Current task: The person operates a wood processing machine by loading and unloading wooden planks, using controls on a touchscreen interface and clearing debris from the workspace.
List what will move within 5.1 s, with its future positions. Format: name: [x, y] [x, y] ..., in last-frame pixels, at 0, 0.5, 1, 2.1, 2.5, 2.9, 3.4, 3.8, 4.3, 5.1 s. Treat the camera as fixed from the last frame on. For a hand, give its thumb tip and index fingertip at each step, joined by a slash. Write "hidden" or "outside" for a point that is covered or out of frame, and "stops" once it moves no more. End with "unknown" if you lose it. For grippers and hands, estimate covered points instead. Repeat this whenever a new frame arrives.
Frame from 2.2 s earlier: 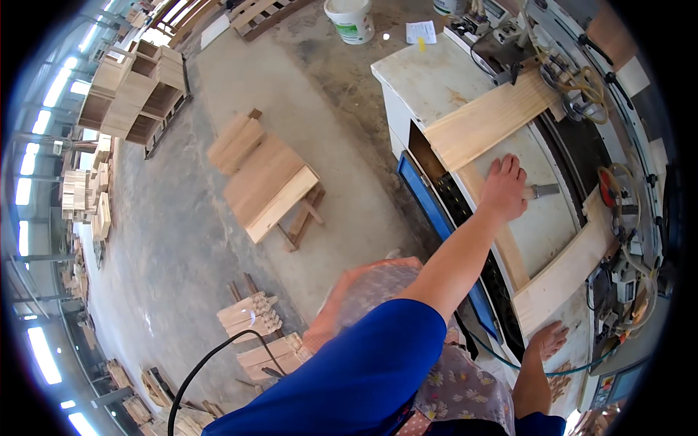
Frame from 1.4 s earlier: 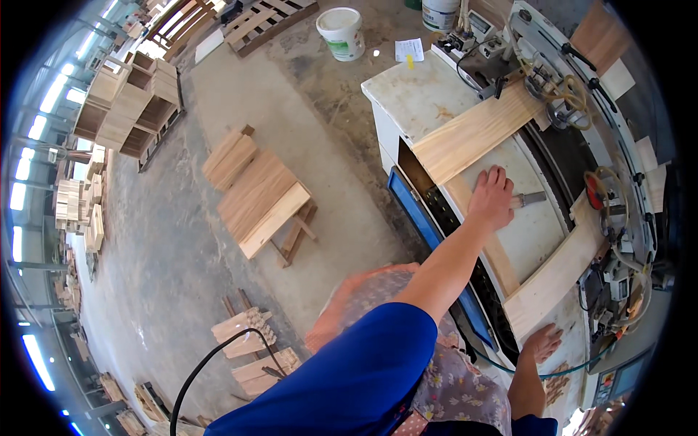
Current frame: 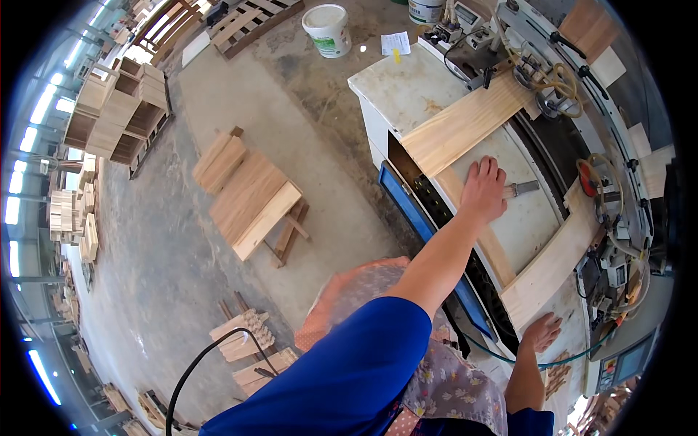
left hand: [502, 200]/[497, 174] [503, 200]/[498, 174] [503, 202]/[498, 175] [494, 195]/[492, 173] [496, 194]/[492, 173] [505, 203]/[489, 189] [501, 203]/[489, 192] [494, 200]/[492, 184] [497, 201]/[489, 186] [494, 192]/[488, 176]

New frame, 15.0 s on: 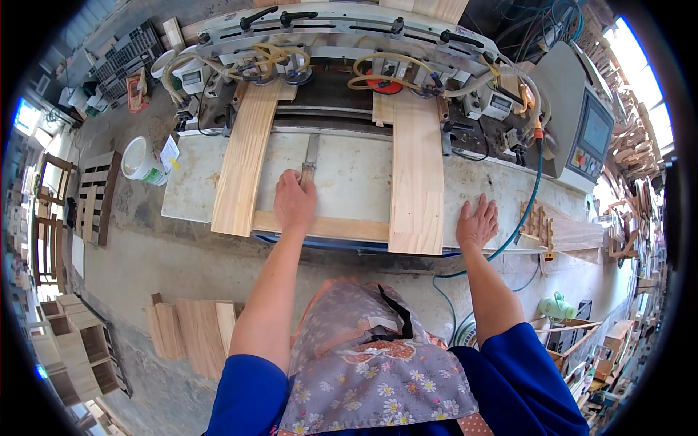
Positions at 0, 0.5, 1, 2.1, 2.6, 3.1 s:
left hand: [308, 183]/[297, 177] [278, 180]/[283, 187] [299, 191]/[298, 211] [307, 191]/[298, 208] [307, 192]/[298, 207] [323, 197]/[306, 167]

